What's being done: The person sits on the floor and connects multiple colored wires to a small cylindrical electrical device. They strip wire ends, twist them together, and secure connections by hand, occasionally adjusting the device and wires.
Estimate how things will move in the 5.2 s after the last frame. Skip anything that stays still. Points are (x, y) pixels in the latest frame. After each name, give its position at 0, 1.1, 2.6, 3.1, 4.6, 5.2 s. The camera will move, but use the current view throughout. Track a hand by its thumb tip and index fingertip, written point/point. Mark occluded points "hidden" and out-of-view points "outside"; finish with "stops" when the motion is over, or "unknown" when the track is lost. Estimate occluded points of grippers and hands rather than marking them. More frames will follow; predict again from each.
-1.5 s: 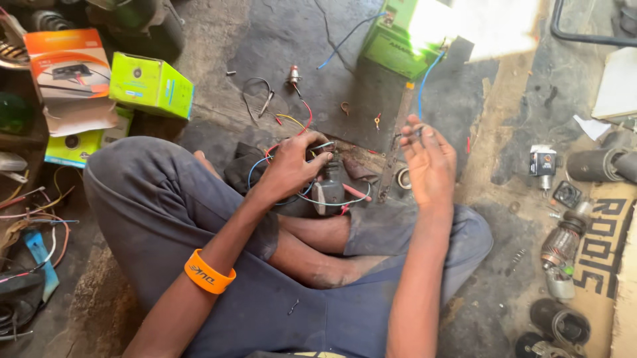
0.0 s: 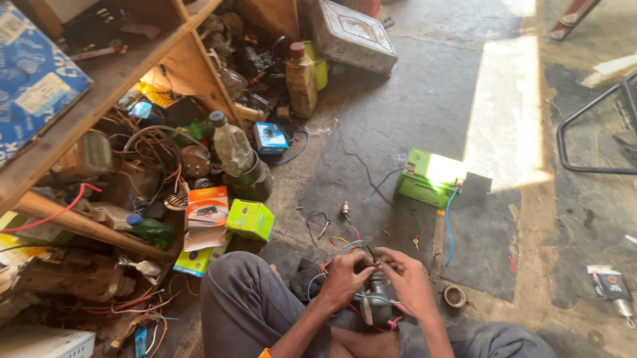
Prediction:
bunch of blue and grey-green wires: (366, 266) (364, 277) (362, 272) (354, 280) (367, 262) (375, 266)
left hand: (375, 268)/(371, 265) (383, 271)/(371, 266) (377, 277)/(372, 261) (354, 269)/(356, 262) (363, 266)/(366, 250) (370, 266)/(368, 262)
right hand: (382, 265)/(376, 256) (435, 256)/(430, 247) (431, 249)/(429, 256) (401, 263)/(396, 268) (378, 269)/(374, 260) (387, 267)/(386, 263)

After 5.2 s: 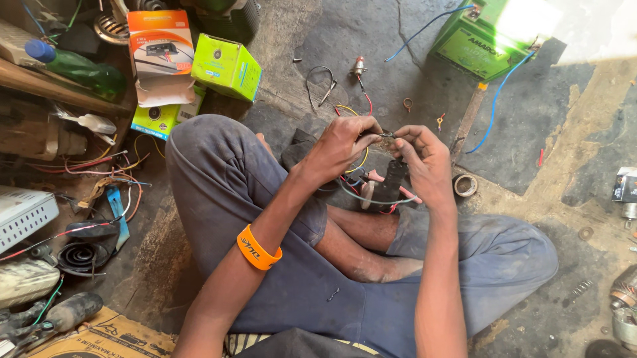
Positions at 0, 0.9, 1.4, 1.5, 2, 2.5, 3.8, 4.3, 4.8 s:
bunch of blue and grey-green wires: (384, 138) (394, 146) (396, 151) (396, 151) (399, 157) (401, 158) (394, 160) (394, 161) (394, 170)
left hand: (380, 138)/(377, 133) (382, 157)/(389, 155) (386, 164)/(387, 160) (387, 164)/(387, 160) (394, 163)/(392, 166) (391, 165)/(388, 164) (386, 146)/(390, 159) (390, 150)/(384, 162) (395, 154)/(390, 161)
right hand: (398, 141)/(397, 136) (407, 150)/(409, 142) (407, 158)/(411, 147) (406, 160)/(411, 147) (405, 168)/(408, 156) (405, 169)/(411, 159) (401, 165)/(408, 156) (400, 163)/(401, 152) (402, 164)/(408, 158)

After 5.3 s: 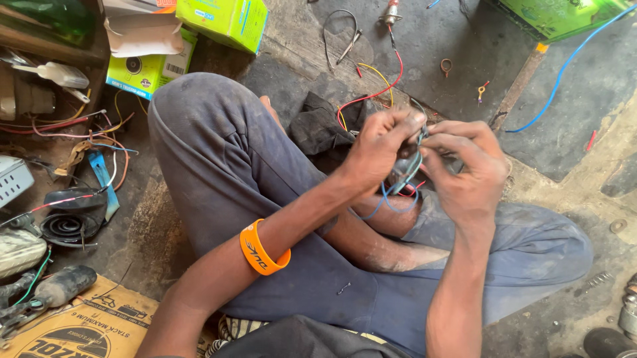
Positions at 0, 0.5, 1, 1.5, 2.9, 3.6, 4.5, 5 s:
black and silver cylindrical electrical device: (406, 167) hidden hidden hidden hidden hidden (435, 114) (435, 114)
bunch of blue and grey-green wires: (417, 151) (439, 150) (438, 150) (433, 153) (444, 165) (444, 166) (439, 151) (437, 148)
left hand: (420, 115)/(413, 140) (438, 140)/(430, 151) (444, 165)/(437, 148) (429, 159)/(431, 144) (432, 172)/(446, 154) (428, 178)/(442, 158) (425, 165)/(433, 148) (428, 154)/(431, 141)
right hand: (424, 151)/(433, 140) (436, 166)/(459, 146) (445, 158)/(461, 161) (434, 168)/(458, 160) (437, 173)/(454, 168) (438, 172)/(455, 169) (438, 156)/(453, 150) (440, 153)/(449, 150)

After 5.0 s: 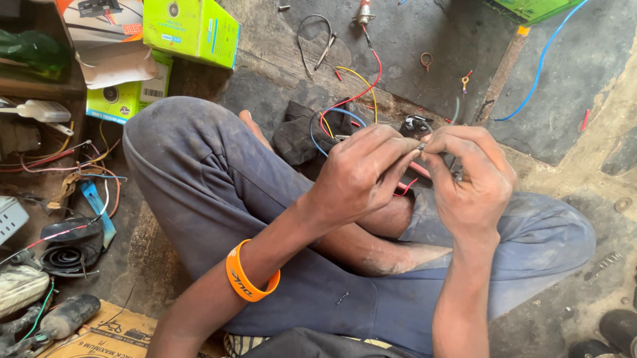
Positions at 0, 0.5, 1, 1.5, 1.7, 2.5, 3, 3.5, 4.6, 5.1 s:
bunch of blue and grey-green wires: (421, 147) (413, 138) (420, 143) (411, 140) (403, 141) (410, 142) (416, 146) (403, 151) (399, 160) (402, 162)
left hand: (412, 154)/(413, 142) (405, 138)/(409, 133) (411, 149)/(414, 136) (404, 142)/(402, 140) (399, 132)/(400, 133) (409, 142)/(411, 138) (406, 149)/(405, 143) (407, 154)/(405, 131) (399, 164)/(396, 155) (400, 142)/(395, 152)
right hand: (426, 150)/(434, 148) (415, 141)/(432, 139) (423, 146)/(432, 141) (407, 137)/(422, 137) (411, 137)/(421, 132) (421, 145)/(432, 133) (418, 153)/(436, 136) (429, 159)/(415, 143) (412, 155)/(423, 136) (420, 144)/(450, 152)

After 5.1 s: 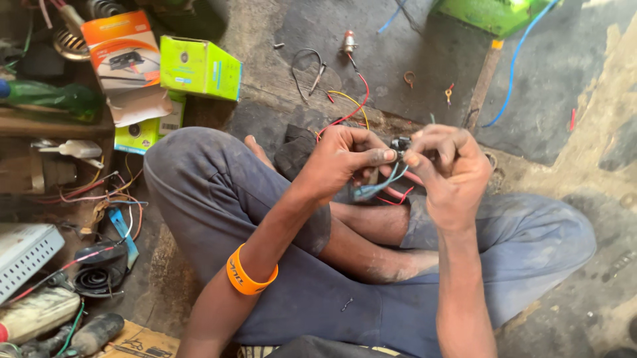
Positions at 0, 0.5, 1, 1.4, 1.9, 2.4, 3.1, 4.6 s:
black and silver cylindrical electrical device: (400, 147) (400, 147) (400, 147) (400, 147) (385, 168) (388, 163) (387, 158) (380, 155)
bunch of blue and grey-green wires: (393, 171) (376, 155) (382, 150) (374, 155) (387, 155) (389, 135) (382, 103) (403, 122)
left hand: (390, 153)/(387, 163) (375, 128)/(377, 131) (380, 137)/(382, 132) (376, 134)/(374, 128) (378, 156)/(379, 146) (378, 143)/(385, 119) (387, 120)/(376, 110) (382, 129)/(385, 121)
right hand: (408, 154)/(436, 158) (399, 180)/(383, 178) (417, 159)/(398, 147) (413, 174)/(395, 170) (393, 159)/(400, 147) (398, 140)/(385, 125) (398, 108)/(391, 106) (428, 134)/(428, 136)

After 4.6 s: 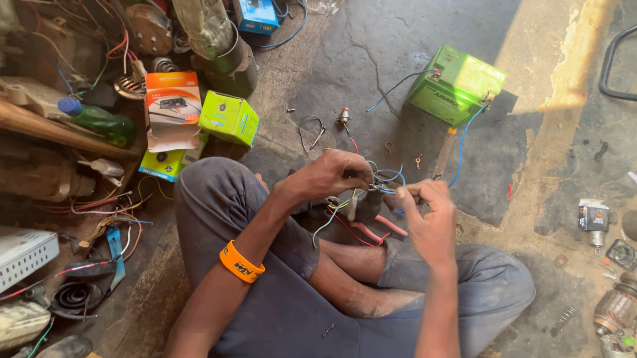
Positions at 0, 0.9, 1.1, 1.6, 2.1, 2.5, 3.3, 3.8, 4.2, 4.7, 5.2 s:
bunch of blue and grey-green wires: (383, 183) (382, 169) (386, 173) (396, 176) (407, 186) (410, 194) (395, 176) (393, 175) (373, 154) (364, 147) (368, 139)
left hand: (366, 186)/(370, 181) (373, 169)/(377, 169) (376, 182)/(386, 174) (385, 187)/(385, 175) (389, 190)/(387, 179) (391, 192)/(390, 180) (384, 179)/(376, 179) (382, 177)/(378, 179) (373, 163)/(370, 170) (367, 153)/(363, 159) (373, 151)/(370, 160)
right hand: (402, 194)/(402, 196) (393, 194)/(390, 183) (382, 191)/(386, 181) (393, 194)/(393, 194) (428, 208)/(421, 206) (452, 205)/(443, 208) (382, 196)/(384, 182) (378, 188)/(376, 202) (375, 188)/(372, 204) (365, 191)/(365, 210) (393, 187)/(368, 207)

